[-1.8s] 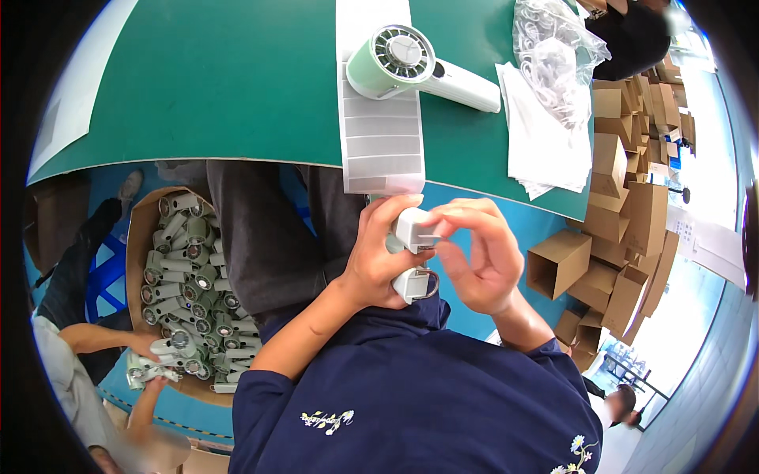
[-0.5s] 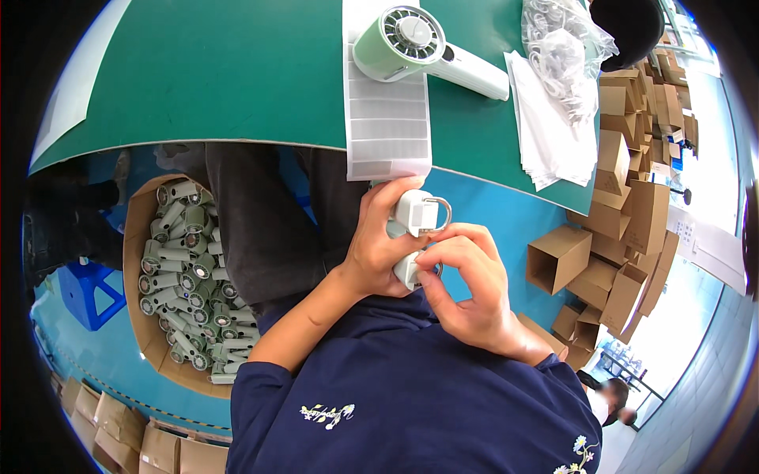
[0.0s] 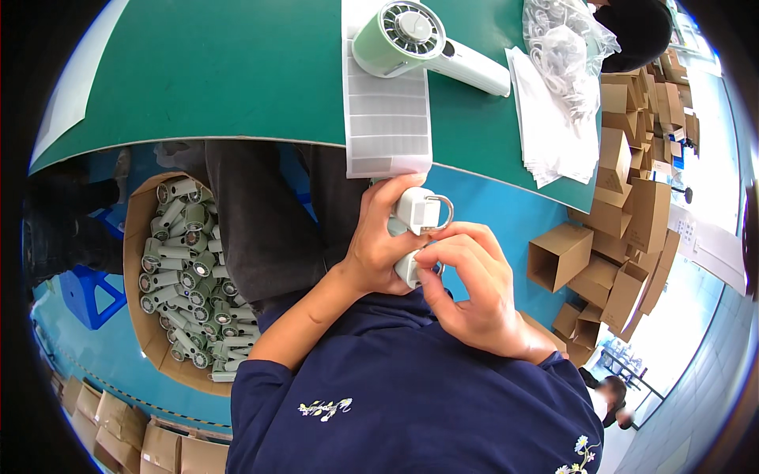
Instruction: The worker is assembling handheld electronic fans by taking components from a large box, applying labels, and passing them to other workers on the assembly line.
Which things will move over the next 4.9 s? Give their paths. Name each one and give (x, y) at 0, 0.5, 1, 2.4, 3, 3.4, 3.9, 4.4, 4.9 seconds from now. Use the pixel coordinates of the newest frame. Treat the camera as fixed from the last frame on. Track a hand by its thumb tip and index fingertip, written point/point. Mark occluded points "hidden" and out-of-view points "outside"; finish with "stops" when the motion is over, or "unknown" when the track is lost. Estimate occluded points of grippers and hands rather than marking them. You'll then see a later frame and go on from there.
pair of mint-green handheld fans: (414, 235) (414, 233) (415, 234) outside outside outside outside stops
left hand: (429, 258)/(436, 230) (431, 258)/(434, 230) (434, 258)/(436, 231) outside outside outside outside (344, 38)/(368, 9) (234, 276)/(227, 273)
right hand: (426, 268)/(426, 258) (425, 268)/(426, 260) (424, 267)/(428, 248) (431, 147)/(433, 140) (427, 147)/(432, 140) (418, 136)/(423, 132) (428, 136)/(442, 119) (437, 98)/(454, 45) (514, 136)/(518, 117)

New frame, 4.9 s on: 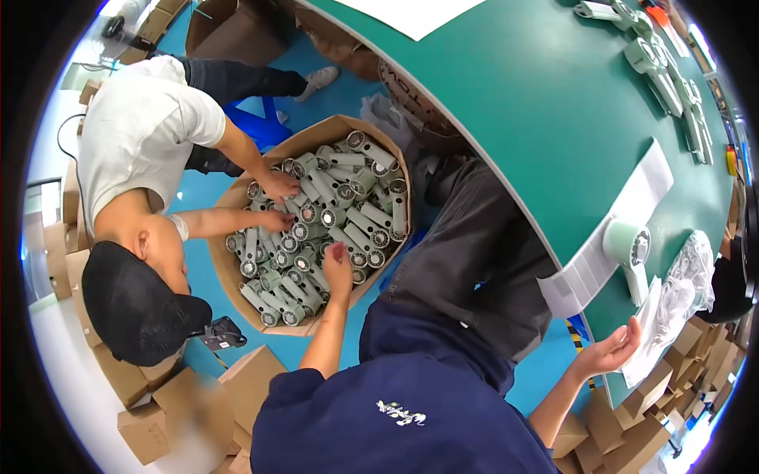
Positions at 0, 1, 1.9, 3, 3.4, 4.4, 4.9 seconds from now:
pair of mint-green handheld fans: hidden (354, 253) (504, 375) (512, 358) (490, 335) (532, 322) (531, 322)
left hand: (347, 249)/(344, 241) (359, 235)/(349, 247) (467, 402)/(503, 383) (491, 385)/(525, 367) (493, 361)/(518, 351) (511, 353)/(557, 341) (512, 354)/(558, 339)
right hand: (621, 326)/(631, 317) (628, 327)/(631, 316) (498, 393)/(504, 381) (514, 360)/(549, 334) (548, 292)/(576, 274) (559, 301)/(574, 285) (563, 304)/(573, 298)

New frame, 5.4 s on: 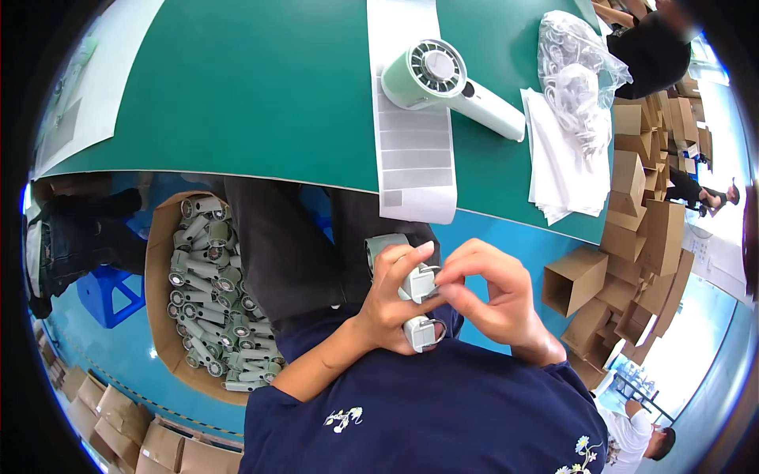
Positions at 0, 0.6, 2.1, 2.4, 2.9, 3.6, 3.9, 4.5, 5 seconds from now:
right hand: (445, 288)/(442, 277) (432, 287)/(428, 278) (459, 271)/(466, 255) (431, 342)/(433, 338) (432, 341)/(433, 336) (430, 338)/(430, 334) (429, 338)/(430, 333) (430, 333)/(427, 327) (429, 330)/(423, 325)

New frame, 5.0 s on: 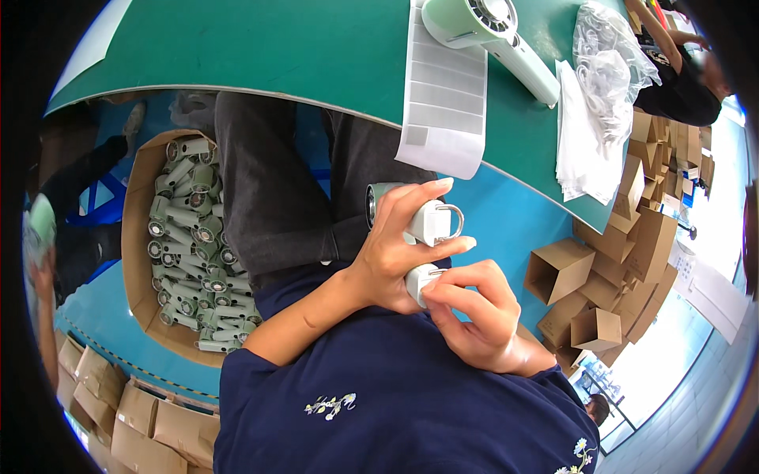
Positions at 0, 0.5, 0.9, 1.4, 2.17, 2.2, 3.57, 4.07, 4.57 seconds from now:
pair of mint-green handheld fans: (420, 246) (419, 247) (415, 248) (384, 263) hidden hidden hidden hidden hidden
left hand: (447, 283)/(465, 242) (446, 282)/(462, 241) (439, 285)/(453, 242) (407, 296)/(433, 257) unknown
right hand: (432, 297)/(430, 290) (426, 297)/(424, 282) (414, 305)/(412, 284) (476, 268)/(492, 234) (497, 152)/(496, 144) (499, 152)/(499, 144) (519, 141)/(512, 134) (530, 133)/(526, 127) (557, 152)/(551, 143)

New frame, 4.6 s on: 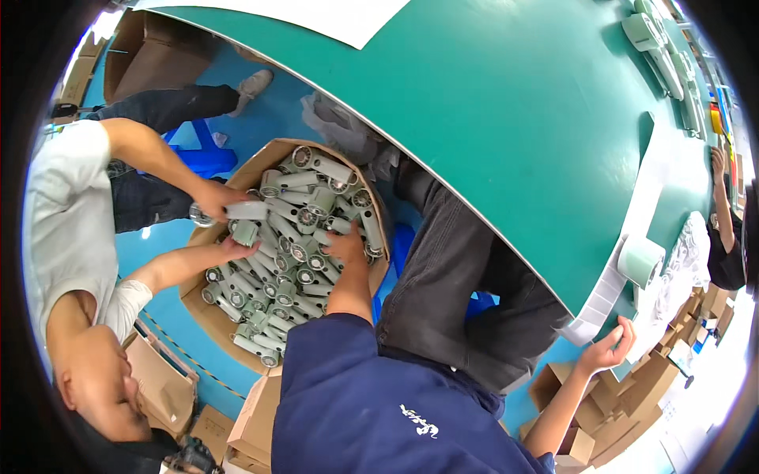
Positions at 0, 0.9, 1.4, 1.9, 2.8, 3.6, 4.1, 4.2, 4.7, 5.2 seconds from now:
pair of mint-green handheld fans: (337, 231) (423, 379) (531, 373) (506, 359) (512, 353) (523, 357) (530, 359) stops
left hand: (355, 223)/(328, 233) (436, 377)/(416, 342) (509, 389)/(533, 376) (506, 381)/(532, 367) (513, 377)/(535, 363) (519, 378)/(544, 366) (524, 378)/(549, 368) stops
right hand: (621, 328)/(621, 319) (422, 447)/(438, 434) (532, 380)/(562, 355) (569, 332)/(594, 318) (563, 308)/(574, 311) (562, 371)/(568, 368) (558, 374)/(560, 369) stops

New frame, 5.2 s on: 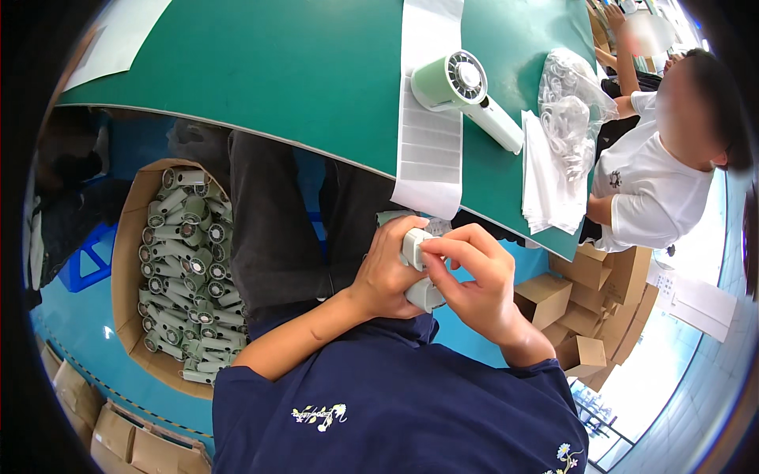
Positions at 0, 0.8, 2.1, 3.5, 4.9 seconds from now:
pair of mint-green handheld fans: (417, 265) (423, 267) (413, 263) (411, 264) outside
left hand: (433, 291)/(439, 259) (433, 292)/(440, 262) (428, 292)/(435, 258) (427, 292)/(430, 263) (481, 11)/outside
right hand: (429, 257)/(428, 245) (440, 239)/(449, 232) (428, 299)/(430, 292) (421, 296)/(438, 257) (440, 186)/(445, 186)

